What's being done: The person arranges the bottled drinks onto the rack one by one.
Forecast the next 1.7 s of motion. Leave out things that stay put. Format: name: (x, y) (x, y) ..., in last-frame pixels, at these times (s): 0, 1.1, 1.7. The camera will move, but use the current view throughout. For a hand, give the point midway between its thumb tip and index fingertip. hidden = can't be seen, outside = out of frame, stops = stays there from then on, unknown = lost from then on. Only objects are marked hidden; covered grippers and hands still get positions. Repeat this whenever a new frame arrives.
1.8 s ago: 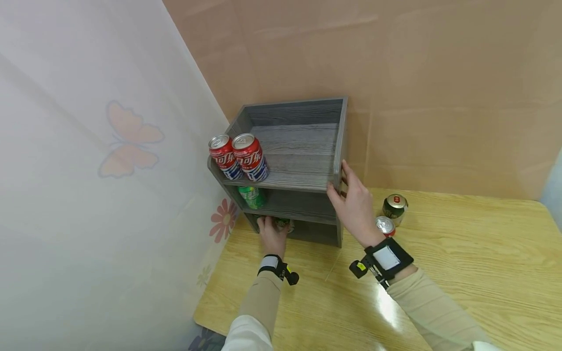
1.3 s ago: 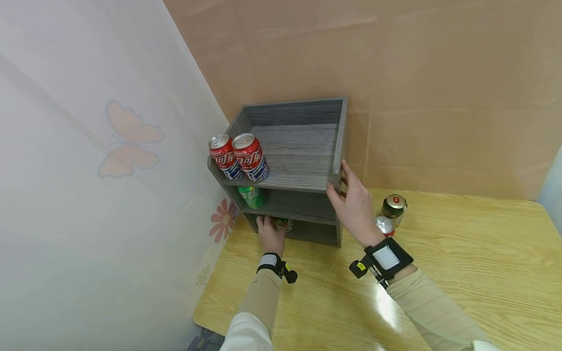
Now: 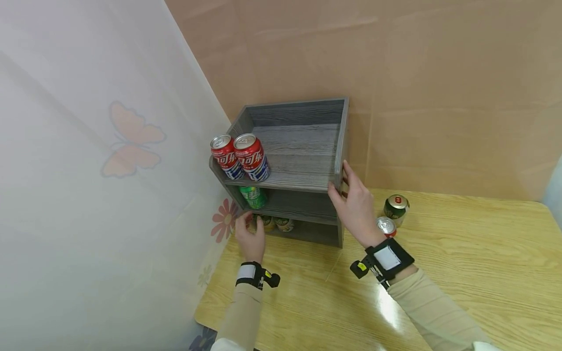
left hand: (258, 216) (220, 174) (225, 172)

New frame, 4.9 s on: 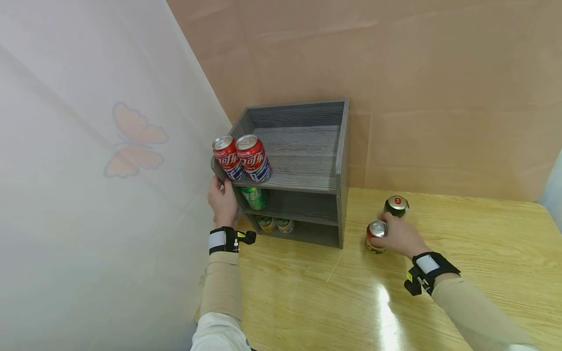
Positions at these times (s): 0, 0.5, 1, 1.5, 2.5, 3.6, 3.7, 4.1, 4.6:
red cola can with yellow label: (377, 236) (375, 236) (377, 238) (376, 240) (375, 231) (380, 189) (379, 184) (381, 160) (361, 142)
right hand: (381, 232) (379, 236) (380, 240) (381, 244) (378, 234) (385, 190) (386, 184) (387, 157) (369, 138)

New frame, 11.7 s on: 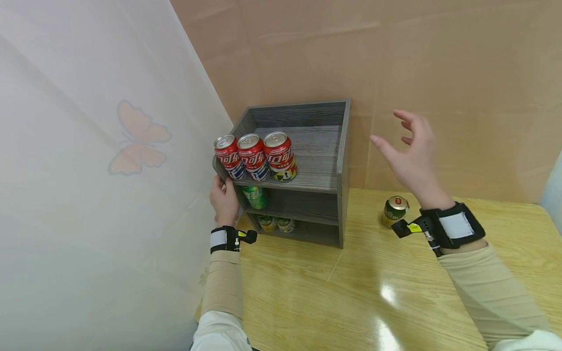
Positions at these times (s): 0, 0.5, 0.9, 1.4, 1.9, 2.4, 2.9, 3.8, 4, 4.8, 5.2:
green and gold can: (394, 211) (394, 211) (394, 211) (394, 211) (393, 208) (394, 208) (394, 213) (394, 224) (388, 230) (358, 252) (342, 257)

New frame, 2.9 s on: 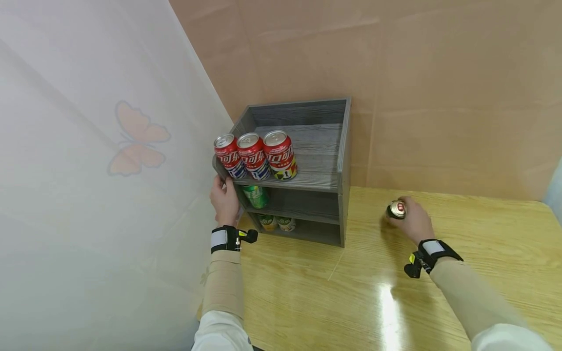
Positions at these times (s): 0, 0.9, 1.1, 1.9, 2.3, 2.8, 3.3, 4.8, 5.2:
green and gold can: (395, 212) (395, 223) (389, 228) (359, 251) (343, 256) (319, 243) (313, 235) (310, 226) (310, 225)
right hand: (402, 211) (406, 229) (400, 234) (368, 258) (351, 263) (326, 252) (319, 241) (318, 226) (316, 222)

